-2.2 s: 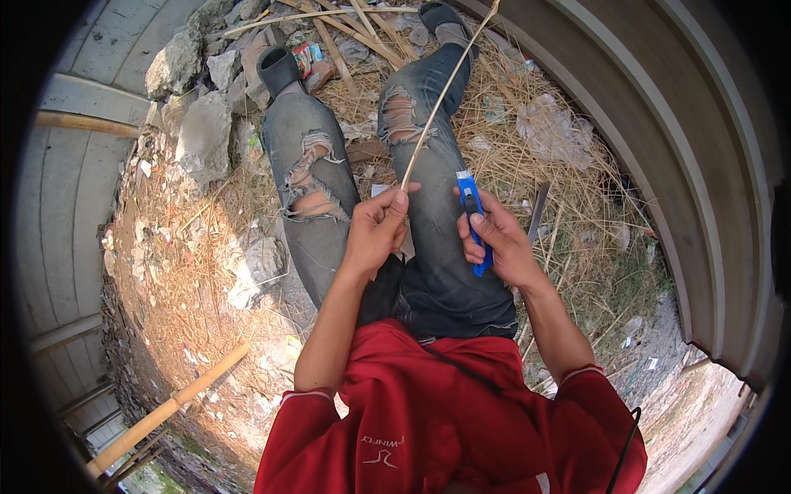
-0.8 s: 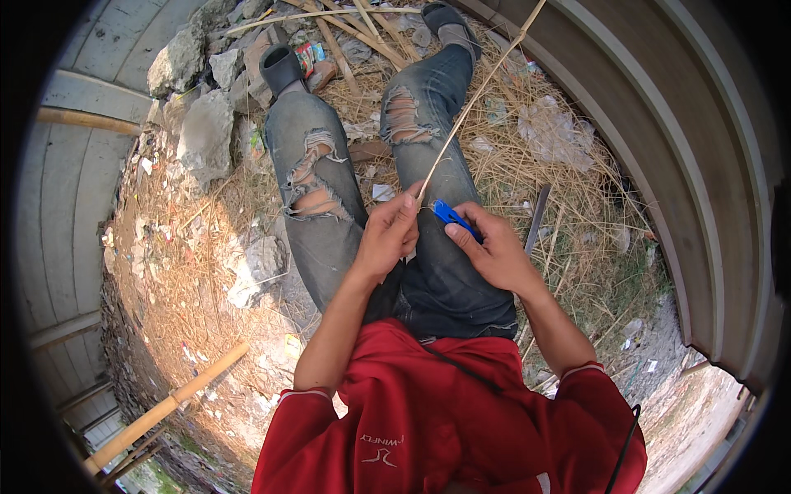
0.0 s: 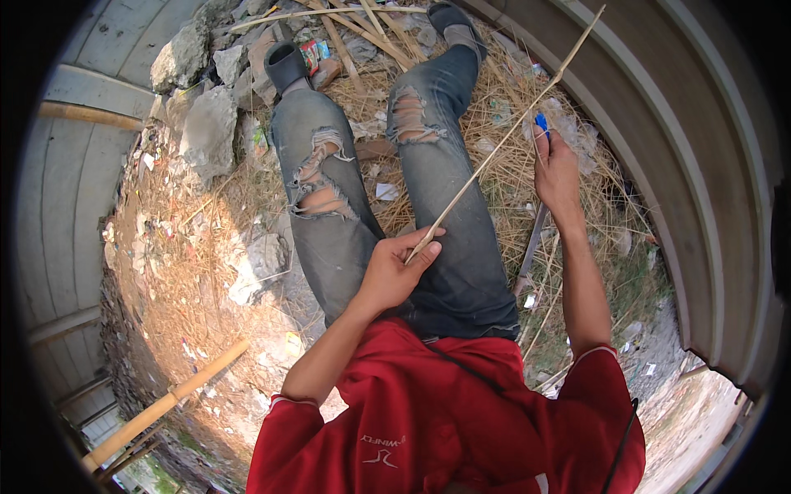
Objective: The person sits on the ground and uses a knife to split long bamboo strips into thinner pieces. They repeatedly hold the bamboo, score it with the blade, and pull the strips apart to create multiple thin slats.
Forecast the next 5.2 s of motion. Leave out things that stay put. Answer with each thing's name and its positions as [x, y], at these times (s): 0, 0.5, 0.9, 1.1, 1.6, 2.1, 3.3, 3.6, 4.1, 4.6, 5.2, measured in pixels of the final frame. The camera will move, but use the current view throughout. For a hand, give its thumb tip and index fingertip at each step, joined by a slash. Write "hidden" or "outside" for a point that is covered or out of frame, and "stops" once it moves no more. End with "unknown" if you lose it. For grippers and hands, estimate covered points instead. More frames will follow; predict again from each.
thin bamboo strip: [504, 140] [511, 100] [503, 144] [508, 125] [494, 120] [467, 114] [501, 128] [505, 128] [467, 156] [448, 158] [456, 158]
blue utility knife: [543, 130] [463, 218] [541, 129] [546, 110] [534, 102] [515, 106] [602, 101] [550, 124] [502, 139] [440, 219] [533, 127]
left hand: [436, 243]/[441, 229] [436, 215]/[441, 200] [418, 248]/[417, 227] [427, 243]/[426, 223] [411, 250]/[430, 239] [384, 242]/[411, 235] [392, 252]/[415, 248] [402, 252]/[431, 252] [421, 229]/[443, 221] [412, 218]/[432, 201] [415, 234]/[424, 211]
right hand: [536, 129]/[539, 149] [452, 225]/[469, 222] [535, 122]/[542, 135] [536, 109]/[544, 119] [524, 103]/[536, 104] [522, 72]/[517, 109] [600, 65]/[587, 69] [531, 95]/[518, 95] [482, 119]/[463, 116] [428, 226]/[446, 221] [526, 128]/[531, 148]

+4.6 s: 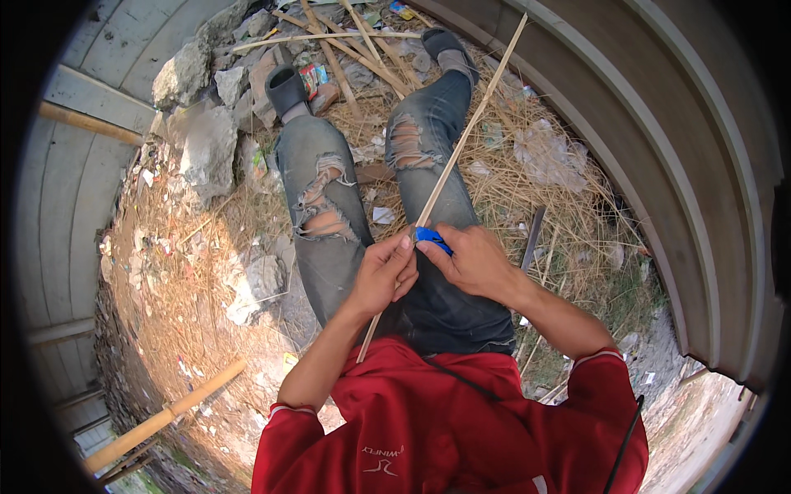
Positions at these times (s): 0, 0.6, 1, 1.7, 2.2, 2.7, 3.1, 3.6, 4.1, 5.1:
thin bamboo strip: [441, 183] [450, 182] [449, 182] [451, 183] [449, 189] [454, 203] [461, 217] [453, 220] [368, 139] [491, 79]
blue utility knife: [435, 241] [521, 149] [463, 196] [501, 139] [502, 143] [523, 149] [537, 154] [542, 142] [517, 173] [516, 266]
left hand: [409, 240]/[427, 224] [412, 255]/[420, 233] [422, 251]/[424, 227] [406, 266]/[413, 240] [405, 266]/[414, 242] [406, 272]/[417, 247] [411, 280]/[422, 255] [391, 279]/[416, 256] [436, 141]/[424, 120] [498, 122]/[491, 114]
right hand: [425, 247]/[441, 243] [515, 151]/[520, 170] [453, 200]/[472, 204] [494, 139]/[503, 162] [493, 151]/[504, 172] [513, 150]/[511, 132] [516, 159]/[514, 156] [510, 152]/[513, 157] [489, 166]/[489, 172] [521, 281]/[533, 279]

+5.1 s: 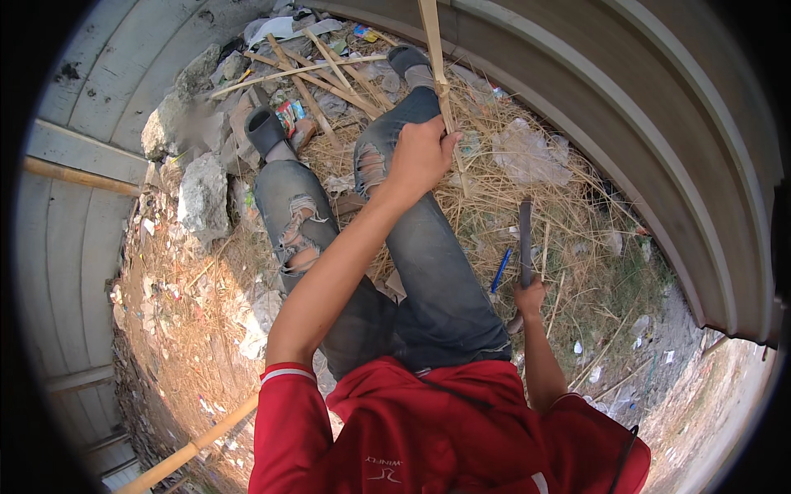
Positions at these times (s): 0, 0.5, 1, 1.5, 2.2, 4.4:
thin bamboo strip: [442, 93] [454, 98] [441, 102] [455, 99] [443, 94] [349, 180]
machete: [525, 253] [576, 174] [499, 216] [486, 223] [488, 235] [572, 235]
left hand: [456, 134]/[450, 128] [457, 131]/[450, 127] [447, 129]/[445, 123] [454, 125]/[452, 121] [449, 123]/[448, 117] [324, 176]/[326, 169]
right hand: [520, 282]/[531, 279] [555, 239]/[578, 209] [516, 243]/[519, 222] [503, 261]/[506, 232] [508, 271]/[503, 247] [510, 209]/[510, 197]

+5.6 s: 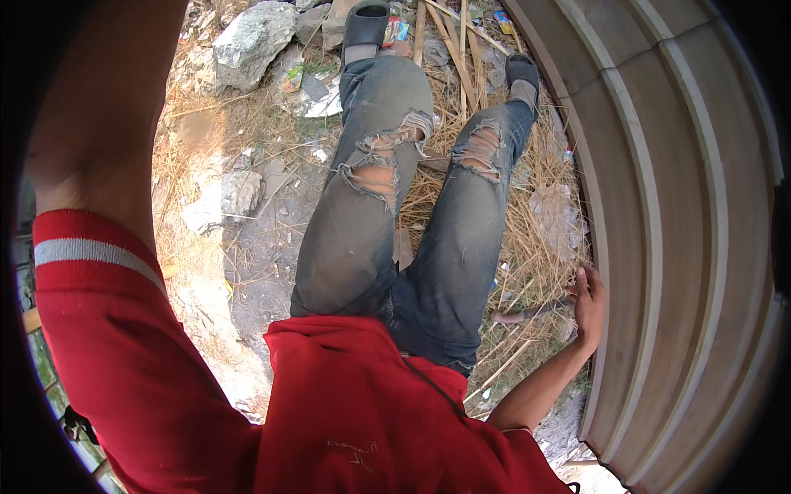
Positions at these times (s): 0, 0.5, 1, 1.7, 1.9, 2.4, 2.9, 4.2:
wide bamboo strip: [477, 64] [477, 64] [477, 64] [483, 48] [485, 22] [497, 9] outside outside
right hand: [581, 270]/[583, 264] [554, 81]/[542, 76] [483, 88]/[490, 90] [485, 87]/[491, 88] [492, 77]/[493, 78] [501, 29]/[494, 25] [477, 1]/[469, 1] [477, 309]/[480, 320]

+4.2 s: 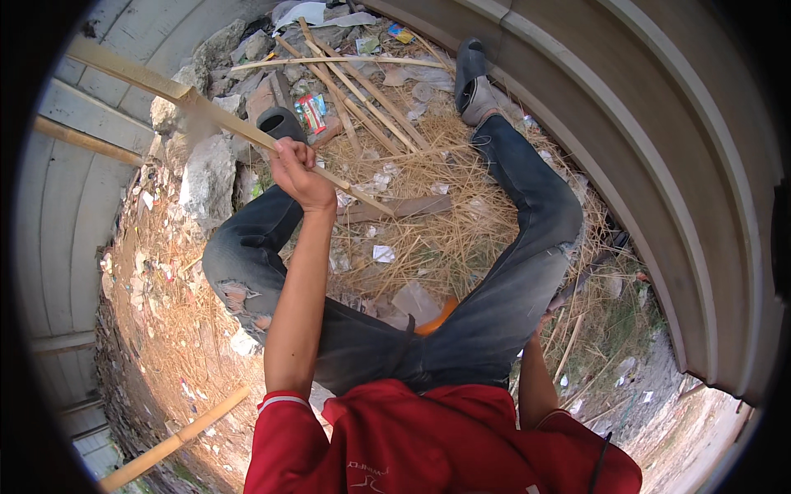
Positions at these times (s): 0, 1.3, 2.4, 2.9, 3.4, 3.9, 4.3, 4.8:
machete: [581, 279] [483, 165] [472, 147] [455, 161] [496, 143] [414, 186] [429, 253] [411, 251]
wide bamboo strip: [241, 127] [257, 97] [279, 91] [283, 91] [255, 107] [231, 127] [224, 140] [245, 106]
left hand: [277, 141]/[295, 149] [242, 116]/[291, 121] [248, 124]/[308, 122] [251, 126]/[311, 117] [223, 135]/[285, 132] [237, 147]/[286, 144] [229, 152]/[282, 147] [239, 139]/[290, 143]
right hand: [523, 310]/[531, 317] [495, 237]/[497, 211] [435, 293]/[457, 242] [440, 301]/[454, 258] [470, 279]/[498, 225] [423, 284]/[439, 247] [434, 306]/[444, 273] [421, 306]/[432, 276]

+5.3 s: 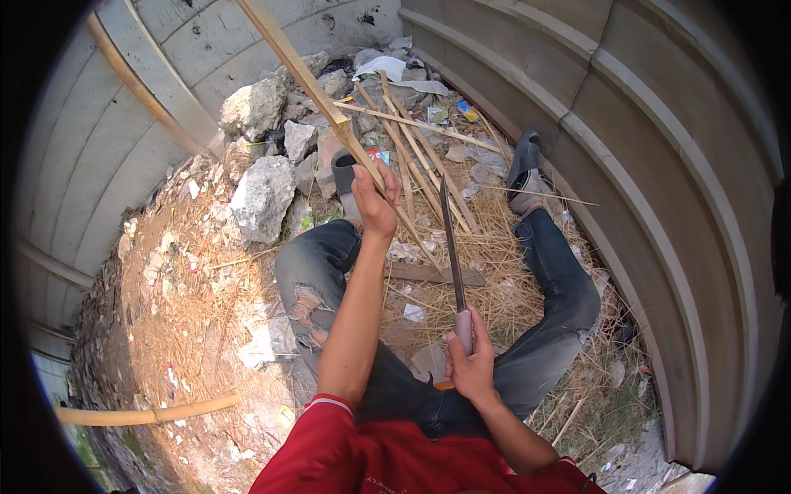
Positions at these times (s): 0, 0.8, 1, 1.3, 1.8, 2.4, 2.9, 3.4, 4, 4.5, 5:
machete: [454, 262] [451, 287] [478, 263] [542, 223] [579, 135] [497, 77] [382, 207] [416, 266] [452, 269] [445, 278] [446, 278]
wide bamboo strip: [346, 133] [304, 122] [262, 138] [217, 162] [425, 169] [512, 80] [340, 113] [275, 115] [339, 132] [369, 152] [385, 133]
right hand: [450, 339]/[467, 308] [451, 356]/[468, 327] [456, 343]/[461, 335] [484, 301]/[492, 304] [494, 164]/[502, 155] [472, 189]/[473, 166] [436, 281]/[426, 267] [463, 331]/[460, 316] [460, 341]/[462, 333] [447, 340]/[448, 342] [452, 336]/[450, 344]

